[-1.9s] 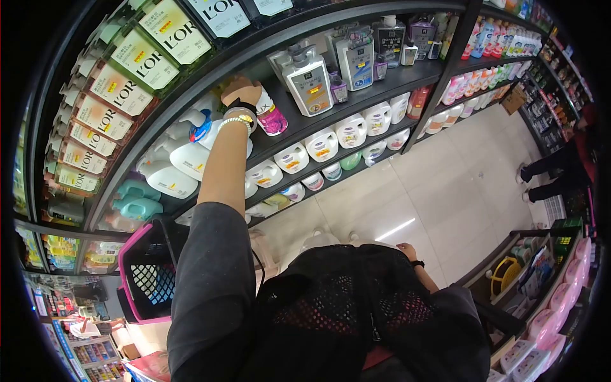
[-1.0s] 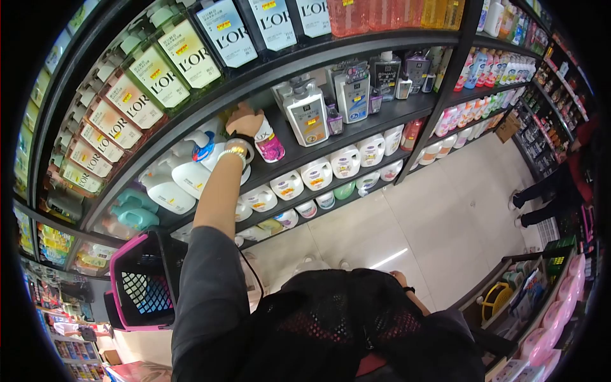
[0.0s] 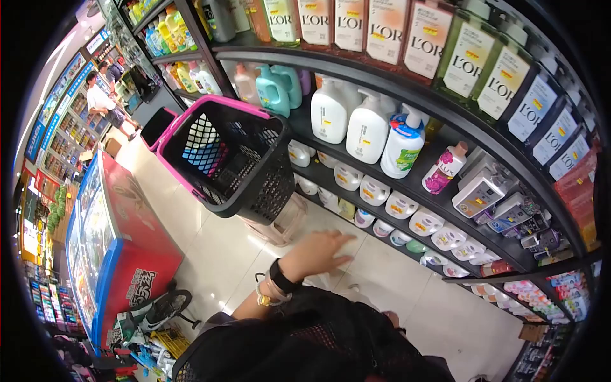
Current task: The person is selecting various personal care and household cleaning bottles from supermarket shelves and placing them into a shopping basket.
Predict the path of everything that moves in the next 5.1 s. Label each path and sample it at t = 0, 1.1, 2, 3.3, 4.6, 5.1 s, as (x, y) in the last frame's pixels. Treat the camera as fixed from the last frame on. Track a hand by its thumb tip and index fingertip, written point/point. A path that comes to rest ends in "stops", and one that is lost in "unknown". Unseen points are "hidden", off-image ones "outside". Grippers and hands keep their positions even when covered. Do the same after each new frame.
small white pump bottle with orange label: (347, 177) (347, 177) (346, 174) (323, 203) (221, 185) (245, 201)
black shopping basket with pink rim: (229, 160) (205, 138) (214, 137) (192, 141) (186, 152) (191, 150)
left hand: (343, 262)/(347, 241) (239, 202)/(235, 187) (240, 195)/(234, 190) (243, 198)/(235, 196) (233, 201)/(231, 191) (234, 198)/(231, 189)
right hand: (381, 313)/(381, 314) (320, 249)/(322, 248) (355, 164)/(360, 162) (323, 185)/(333, 182) (211, 174)/(219, 167) (244, 201)/(247, 191)

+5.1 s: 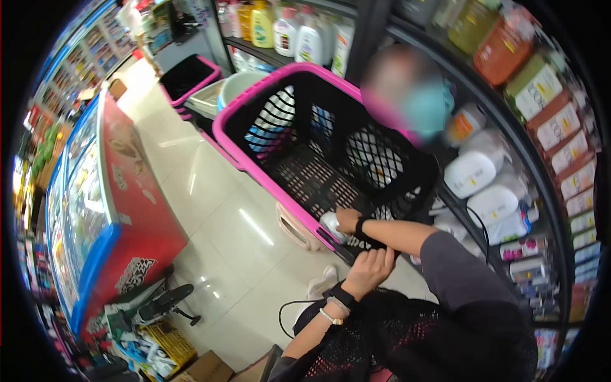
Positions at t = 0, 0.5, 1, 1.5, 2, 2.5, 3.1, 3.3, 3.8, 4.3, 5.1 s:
small white pump bottle with orange label: (332, 224) (330, 220) (328, 219) (344, 223) (367, 229) (401, 237) hidden hidden hidden hidden hidden
black shopping basket with pink rim: (327, 162) (318, 169) (311, 174) (306, 167) (305, 161) (306, 157) (304, 155) (302, 154) (326, 174) (319, 170) (319, 170)
left hand: (389, 257)/(389, 245) (394, 255)/(388, 249) (399, 260)/(389, 259) (399, 255)/(385, 259) (394, 254)/(389, 254) (394, 256)/(386, 259) (395, 259)/(389, 250) (404, 263)/(407, 245) (467, 288)/(478, 279) (477, 274)/(488, 261) (332, 228)/(330, 215)
right hand: (338, 228)/(340, 213) (333, 233)/(334, 229) (326, 232)/(326, 231) (331, 228)/(332, 228) (327, 218)/(327, 213) (396, 258)/(393, 254) (394, 265)/(399, 249) (392, 281)/(398, 266) (395, 349)/(393, 348) (393, 350)/(391, 349) (386, 316)/(384, 314)

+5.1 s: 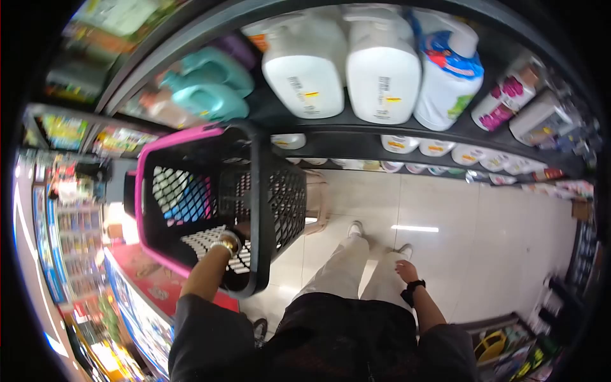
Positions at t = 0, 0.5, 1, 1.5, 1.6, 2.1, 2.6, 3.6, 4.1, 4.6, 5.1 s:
small white pump bottle with orange label: hidden hidden (202, 257) (386, 242) (392, 219) (364, 146) stops
large white pump bottle: (304, 76) (304, 76) (304, 76) (304, 76) (304, 76) (304, 76) (304, 76) (304, 76) (304, 76) (304, 76) (316, 82)
left hand: (260, 239)/(260, 224) (248, 243)/(252, 234) (147, 308)/(145, 249) (375, 244)/(373, 213) (390, 211)/(381, 194) (364, 141)/(355, 146) (356, 126)/(353, 133) (265, 248)/(263, 224) (220, 155)/(208, 124) (301, 34)/(288, 31) (294, 30)/(282, 28)
right hand: (398, 265)/(397, 263) (400, 259)/(398, 257) (411, 260)/(410, 259) (431, 271)/(428, 269) (435, 278)/(432, 275) (428, 297)/(425, 295) (429, 285)/(426, 282) (473, 123)/(462, 139) (469, 117)/(463, 141) (470, 116)/(466, 142) (470, 116)/(470, 147)

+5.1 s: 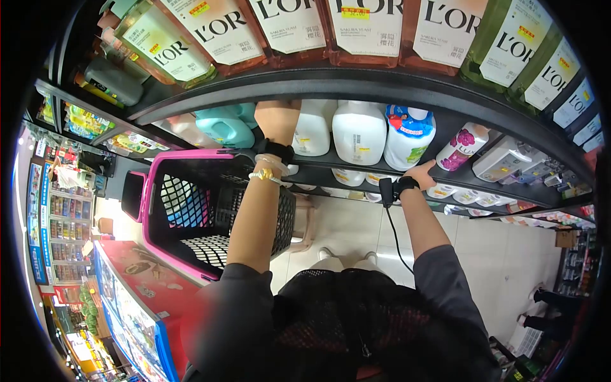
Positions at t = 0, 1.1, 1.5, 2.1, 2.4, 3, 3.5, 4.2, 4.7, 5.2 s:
large white pump bottle: (309, 129) (284, 159) (210, 262) (219, 221) (260, 227) (273, 234) stops
left hand: (297, 94)/(289, 90) (250, 148)/(242, 147) (155, 238)/(150, 240) (201, 229)/(193, 223) (241, 235)/(243, 228) (256, 234)/(258, 231) stops
right hand: (433, 159)/(434, 184) (434, 159)/(431, 180) stops

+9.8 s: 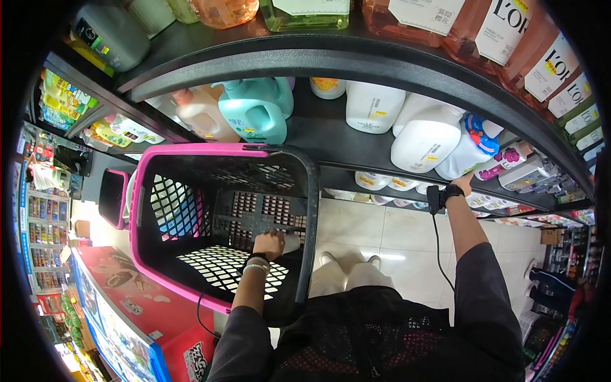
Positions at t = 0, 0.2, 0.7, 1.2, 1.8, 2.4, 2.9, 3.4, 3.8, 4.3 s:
large white pump bottle: (289, 243) (289, 243) (289, 242) (288, 242) (287, 241) (288, 241) (286, 241) (289, 245) (276, 242) (233, 229)
left hand: (281, 240)/(279, 237) (281, 239)/(279, 237) (281, 239)/(279, 236) (280, 239)/(279, 237) (282, 238)/(278, 235) (281, 238)/(278, 235) (280, 237)/(278, 234) (279, 246)/(278, 242) (274, 248)/(274, 243) (211, 230)/(189, 222)
right hand: (473, 167)/(459, 182) (474, 166)/(459, 181) (472, 167)/(459, 182) (473, 168)/(461, 182) (468, 164)/(466, 177) (466, 165)/(470, 175) (463, 174)/(473, 173) (463, 170)/(470, 171) (448, 165)/(460, 178) (471, 169)/(461, 186)

